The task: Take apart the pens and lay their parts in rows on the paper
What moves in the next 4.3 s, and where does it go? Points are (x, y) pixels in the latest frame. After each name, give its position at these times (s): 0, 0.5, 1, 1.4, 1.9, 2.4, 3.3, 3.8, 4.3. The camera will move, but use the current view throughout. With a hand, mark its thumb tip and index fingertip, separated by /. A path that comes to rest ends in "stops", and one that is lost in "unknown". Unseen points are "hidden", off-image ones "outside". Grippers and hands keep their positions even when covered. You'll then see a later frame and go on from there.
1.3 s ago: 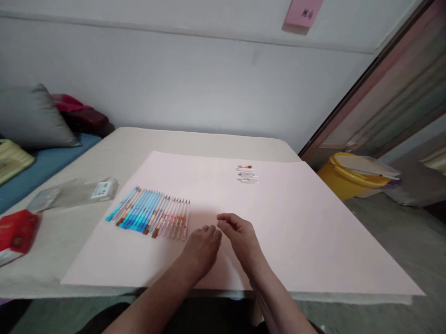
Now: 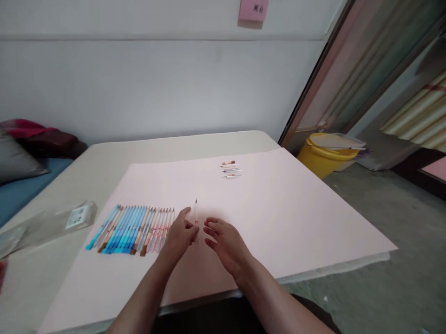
pink pen (front barrel with tip): (197, 220) (207, 228) (203, 233) (197, 227) (195, 230) (194, 227) (191, 226) (192, 225) (196, 227)
left hand: (198, 227)/(191, 208) (202, 224)/(202, 217) (196, 216)/(203, 218) (195, 216)/(196, 220) (187, 217)/(189, 218) (186, 218)/(188, 218) (183, 219)/(184, 218) (184, 219)/(184, 218) (189, 219)/(191, 219)
right hand: (210, 225)/(209, 219) (206, 223)/(204, 227) (201, 227)/(198, 234) (196, 229)/(201, 242) (197, 233)/(194, 237) (198, 231)/(199, 233) (200, 231)/(200, 231) (200, 229)/(200, 232) (205, 223)/(199, 230)

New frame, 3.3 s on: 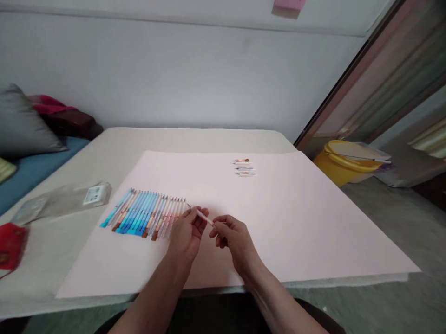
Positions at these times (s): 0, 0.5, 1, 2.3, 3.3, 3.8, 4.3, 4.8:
left hand: (197, 209)/(198, 208) (198, 209)/(199, 209) (203, 210)/(205, 211) (204, 212)/(208, 212) (204, 214)/(208, 214) (205, 214)/(208, 214) (203, 212)/(206, 211) (200, 209)/(203, 207)
right hand: (215, 223)/(214, 223) (215, 222)/(214, 224) (221, 216)/(213, 222) (211, 223)/(205, 227) (206, 227)/(211, 236) (212, 220)/(206, 227) (211, 221)/(207, 227) (211, 223)/(208, 230)

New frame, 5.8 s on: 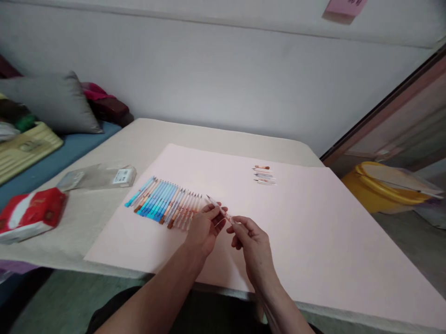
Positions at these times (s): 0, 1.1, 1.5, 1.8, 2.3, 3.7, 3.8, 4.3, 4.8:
pink pen (front barrel with tip): (222, 212) (220, 210) (215, 207) (202, 200) (202, 201) (213, 209) (213, 208) (211, 208) (217, 211)
pink pen rear barrel: hidden hidden hidden (241, 215) (231, 222) (234, 225) stops
white pen refill: hidden hidden hidden (220, 207) (215, 207) (228, 218) (230, 218) (235, 218) (237, 217)
left hand: (219, 207)/(220, 204) (214, 206)/(212, 204) (211, 203)/(209, 202) (203, 199)/(201, 199) (204, 201)/(201, 200) (216, 208)/(216, 206) (215, 207)/(214, 206) (213, 207)/(211, 205) (223, 212)/(221, 210)
right hand: (234, 221)/(232, 220) (238, 221)/(237, 218) (242, 220)/(241, 217) (250, 217)/(249, 216) (232, 222)/(233, 222) (245, 227)/(243, 233) (247, 226)/(243, 233) (251, 226)/(249, 231) (250, 224)/(248, 230)

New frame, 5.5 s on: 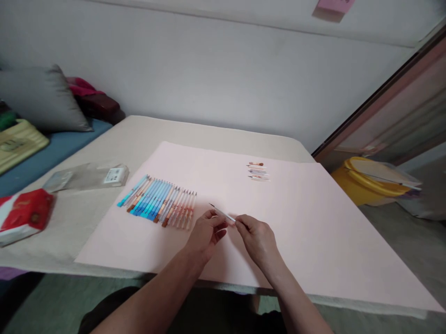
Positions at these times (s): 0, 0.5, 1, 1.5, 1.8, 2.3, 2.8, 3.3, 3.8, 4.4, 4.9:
pink pen (front barrel with tip): (220, 214) (221, 216) (216, 223) (214, 222) (216, 223) (218, 222) (219, 221) (217, 219) (225, 209) (257, 184) (259, 185)
pink pen rear barrel: hidden hidden (226, 219) (224, 217) (224, 213) (223, 219) (224, 215) (226, 210) (227, 206) (261, 182) (263, 183)
white pen refill: (224, 213) (224, 214) (221, 225) (220, 224) (220, 224) (222, 224) (220, 220) (219, 218) (227, 209) (260, 184) (262, 186)
left hand: (226, 216)/(221, 216) (223, 213)/(222, 215) (218, 222)/(217, 224) (218, 222)/(216, 223) (219, 222)/(216, 223) (225, 221)/(224, 222) (229, 222)/(226, 223) (228, 217)/(225, 221) (226, 218)/(221, 213) (227, 215)/(224, 212) (232, 218)/(231, 216)
right hand: (239, 221)/(234, 225) (238, 223)/(232, 225) (240, 217)/(236, 220) (229, 217)/(227, 220) (227, 216)/(226, 219) (224, 218)/(222, 225) (228, 226)/(223, 224) (225, 227)/(218, 220) (234, 216)/(226, 208) (264, 188)/(259, 184) (269, 187)/(263, 182)

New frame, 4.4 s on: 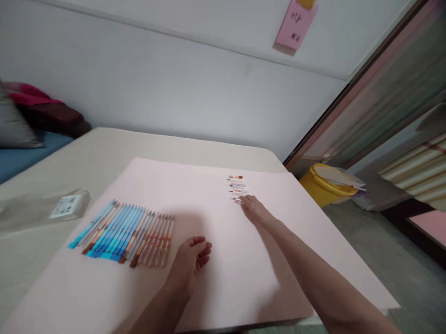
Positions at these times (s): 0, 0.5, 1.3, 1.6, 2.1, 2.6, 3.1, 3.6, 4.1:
right hand: (244, 205)/(239, 200) (248, 203)/(243, 198) (251, 200)/(246, 196) (250, 196)/(245, 191) (248, 199)/(244, 193) (238, 196)/(232, 191) (248, 195)/(244, 188) (245, 200)/(241, 192) (245, 201)/(240, 195)

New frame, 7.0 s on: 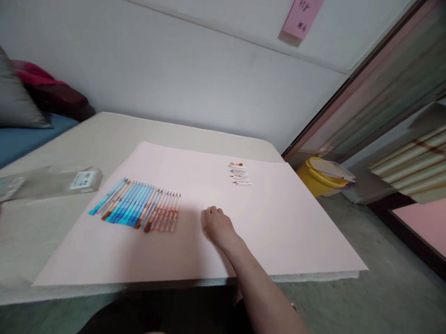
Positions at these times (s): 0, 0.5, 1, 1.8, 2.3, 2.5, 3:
pink pen: (176, 213) (176, 213) (176, 213) (188, 215) (189, 208) (190, 207) (194, 209)
right hand: (209, 219)/(206, 216) (209, 220)/(206, 217) (210, 222)/(206, 217) (210, 221)/(207, 217) (201, 217)/(196, 215) (200, 215)/(196, 216) (199, 213)/(198, 217)

